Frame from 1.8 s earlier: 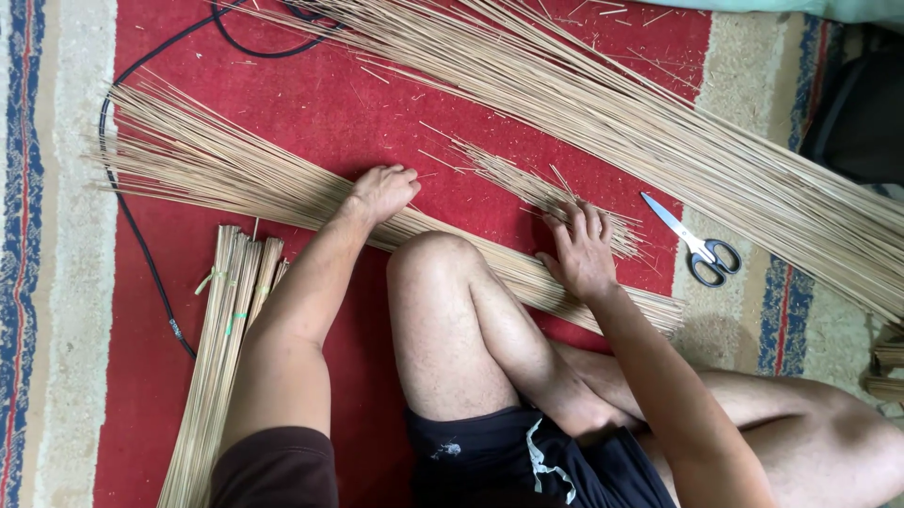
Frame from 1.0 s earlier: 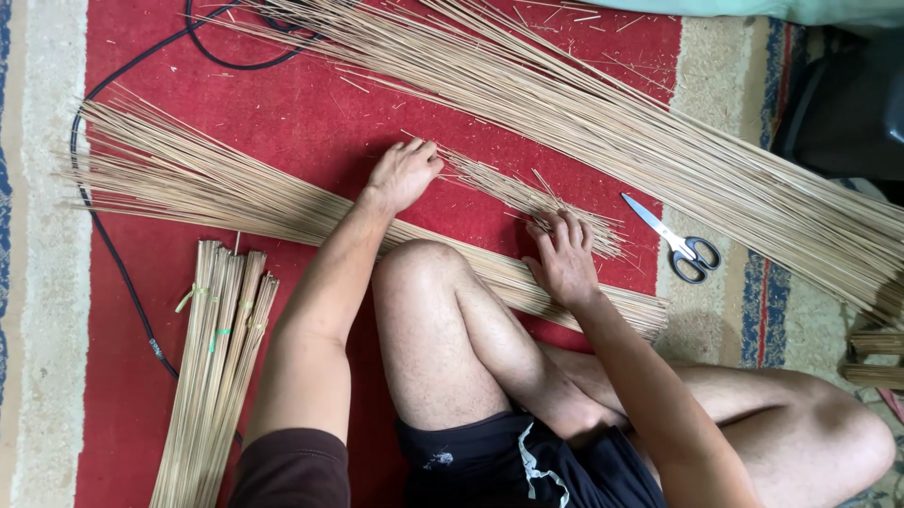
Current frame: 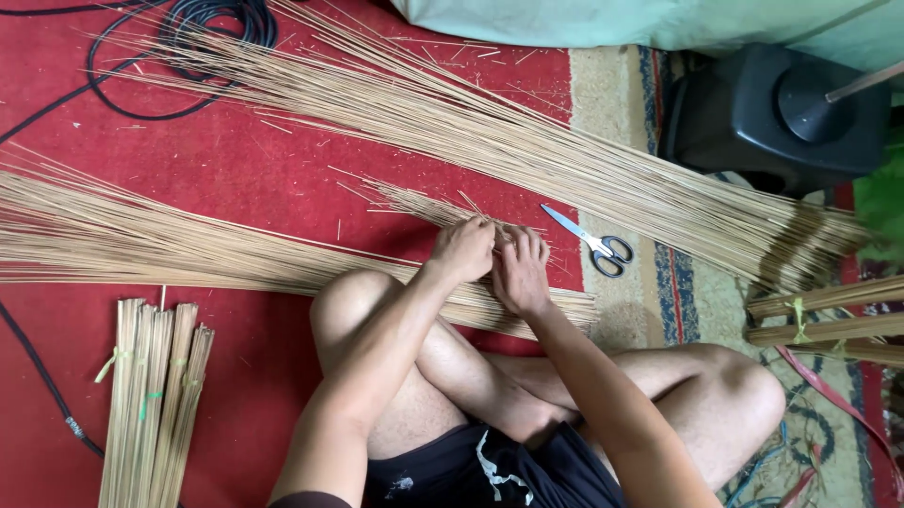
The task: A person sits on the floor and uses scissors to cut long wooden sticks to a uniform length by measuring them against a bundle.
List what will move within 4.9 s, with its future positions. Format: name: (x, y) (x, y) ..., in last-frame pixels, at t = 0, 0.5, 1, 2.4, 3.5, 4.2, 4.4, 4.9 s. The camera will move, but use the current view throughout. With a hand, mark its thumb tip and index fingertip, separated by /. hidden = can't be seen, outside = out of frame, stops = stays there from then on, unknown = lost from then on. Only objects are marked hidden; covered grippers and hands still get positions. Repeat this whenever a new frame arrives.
few long thin wooden sticks: hidden hidden hidden hidden (452, 227) (379, 215) (329, 209) (329, 197)
left hand: (489, 245)/(487, 236) (486, 217)/(489, 215) (498, 212)/(500, 209) (482, 201)/(478, 193) (502, 245)/(504, 238) (474, 242)/(473, 239) (478, 253)/(475, 245) (461, 234)/(461, 231)
right hand: (491, 259)/(497, 243) (555, 193)/(563, 191) (549, 177)/(553, 177) (548, 187)/(554, 180) (528, 254)/(532, 253) (580, 275)/(586, 275) (576, 285)/(578, 285) (582, 275)/(583, 273)

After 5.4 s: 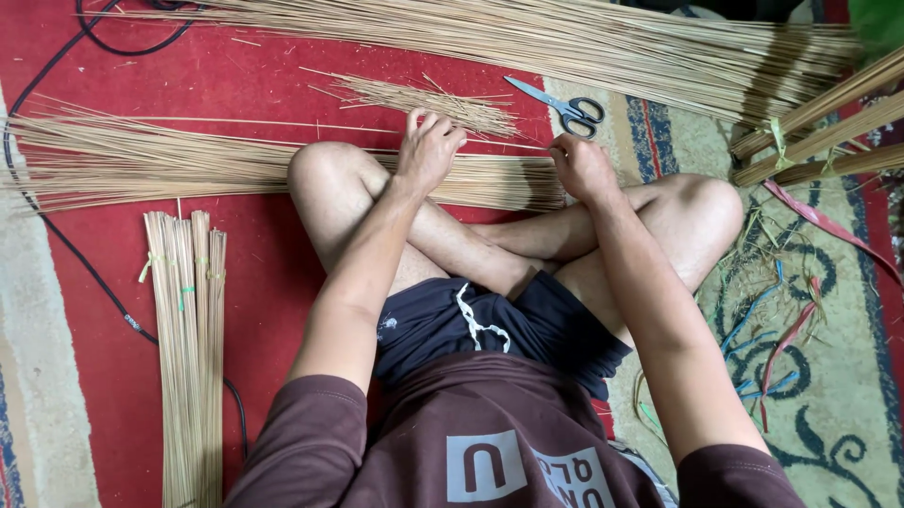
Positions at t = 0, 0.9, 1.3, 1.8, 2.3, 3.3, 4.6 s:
few long thin wooden sticks: (297, 126) (310, 141) (310, 142) (310, 144) (305, 148) (310, 145) (305, 141)
left hand: (462, 141)/(457, 138) (459, 154)/(458, 154) (458, 157)/(457, 157) (457, 162)/(455, 159) (457, 167)/(453, 166) (458, 165)/(454, 164) (459, 159)/(456, 160)
right hand: (553, 154)/(552, 151) (557, 161)/(557, 160) (557, 164)/(555, 161) (560, 165)/(556, 162) (554, 171)/(554, 173) stops

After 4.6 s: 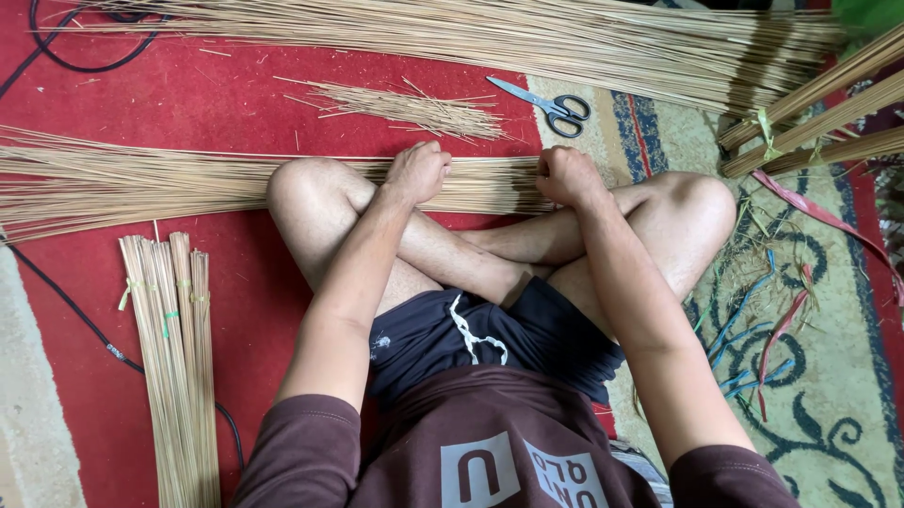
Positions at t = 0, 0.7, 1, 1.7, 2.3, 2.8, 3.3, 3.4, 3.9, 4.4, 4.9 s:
few long thin wooden sticks: (290, 157) (306, 154) (333, 155) (334, 159) (341, 135) (395, 149) (478, 160) (492, 158) (580, 172) (614, 208) (635, 249)
left hand: (448, 169)/(444, 170) (453, 145)/(456, 145) (476, 136)/(477, 141) (478, 146)/(480, 151) (473, 146)/(476, 147) (471, 156)/(466, 154) (482, 164)/(479, 161) (458, 156)/(460, 154) (465, 158)/(466, 151) (486, 165)/(485, 163) (499, 180)/(495, 179)
right hand: (541, 181)/(546, 178) (568, 133)/(577, 121) (598, 118)/(617, 99) (596, 128)/(637, 96) (584, 165)/(584, 160) (575, 171)/(582, 168) (577, 176)/(580, 173) (598, 174)/(602, 171) (580, 179)/(586, 176) (561, 193)/(567, 191) (535, 203)/(538, 213)

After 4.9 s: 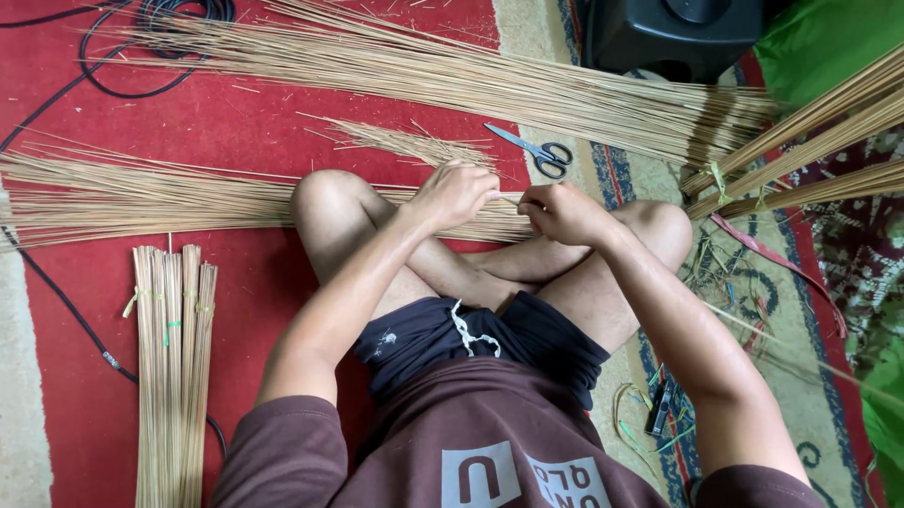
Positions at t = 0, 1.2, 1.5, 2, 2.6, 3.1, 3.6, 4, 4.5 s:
black-handled scissors: (535, 151) (535, 151) (535, 151) (535, 151) (537, 152) (550, 151) (498, 146) (494, 141) (490, 142)
few long thin wooden sticks: (614, 251) (577, 262) (585, 267) (575, 260) (580, 280) (576, 292) (572, 290) (570, 295) (574, 307)
left hand: (494, 194)/(490, 194) (444, 137)/(469, 125) (450, 144)/(464, 136) (452, 145)/(460, 137) (455, 155)/(463, 152) (460, 159)/(469, 156) (464, 163)/(473, 158) (468, 167)/(476, 163) (472, 172)/(478, 171)
right hand: (527, 208)/(530, 218) (512, 189)/(509, 198) (504, 192)/(501, 200) (501, 190)/(496, 197) (562, 174)/(568, 160) (563, 180)/(569, 162) (497, 167)/(532, 163) (501, 160)/(533, 148) (500, 161)/(531, 149)

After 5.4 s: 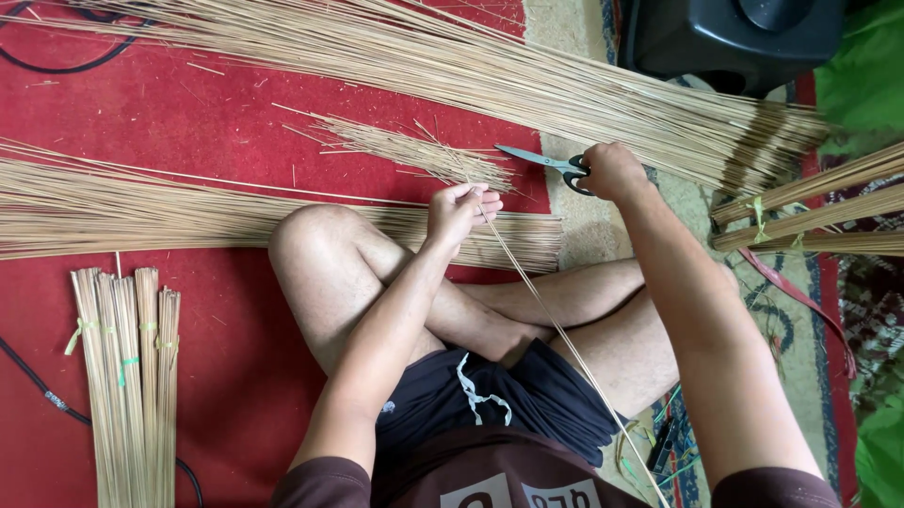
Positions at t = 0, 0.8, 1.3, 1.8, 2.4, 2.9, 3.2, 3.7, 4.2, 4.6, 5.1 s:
few long thin wooden sticks: (573, 351) (581, 358) (588, 352) (603, 348) (511, 269) (464, 225) (419, 203) (325, 199) (281, 172) (272, 202) (268, 198)
left hand: (475, 190)/(483, 184) (474, 193)/(485, 182) (474, 194)/(485, 188) (428, 166)/(437, 159) (415, 181)/(425, 174) (412, 187)/(425, 182) (481, 221)/(492, 222) (502, 245)/(500, 233) (443, 202)/(447, 201) (437, 219)/(438, 221) (430, 227)/(429, 224)
right hand: (582, 186)/(585, 173) (486, 210)/(481, 217) (493, 226)/(488, 240) (498, 246)/(487, 260) (519, 269)/(510, 285) (544, 273)/(549, 294) (524, 260)/(521, 266) (534, 247)/(532, 245) (573, 237)/(568, 234) (558, 230)/(552, 225) (555, 238)/(552, 233)

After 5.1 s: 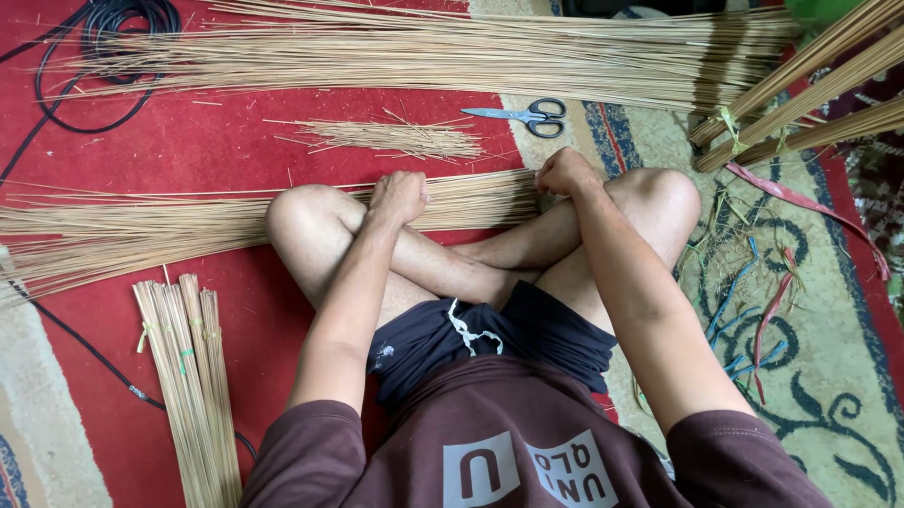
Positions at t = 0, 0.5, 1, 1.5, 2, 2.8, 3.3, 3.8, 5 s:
left hand: (421, 198)/(421, 196) (421, 199)/(420, 183) (419, 207)/(420, 189) (426, 209)/(422, 188) (428, 204)/(425, 189) (433, 204)/(427, 189) (435, 215)/(423, 195) stops
right hand: (541, 185)/(538, 181) (551, 176)/(548, 169) (554, 178)/(544, 168) (550, 175)/(544, 165) (554, 186)/(551, 197) (557, 179)/(550, 191) (531, 171)/(524, 168) (519, 157)/(516, 161) (480, 182)/(482, 181)

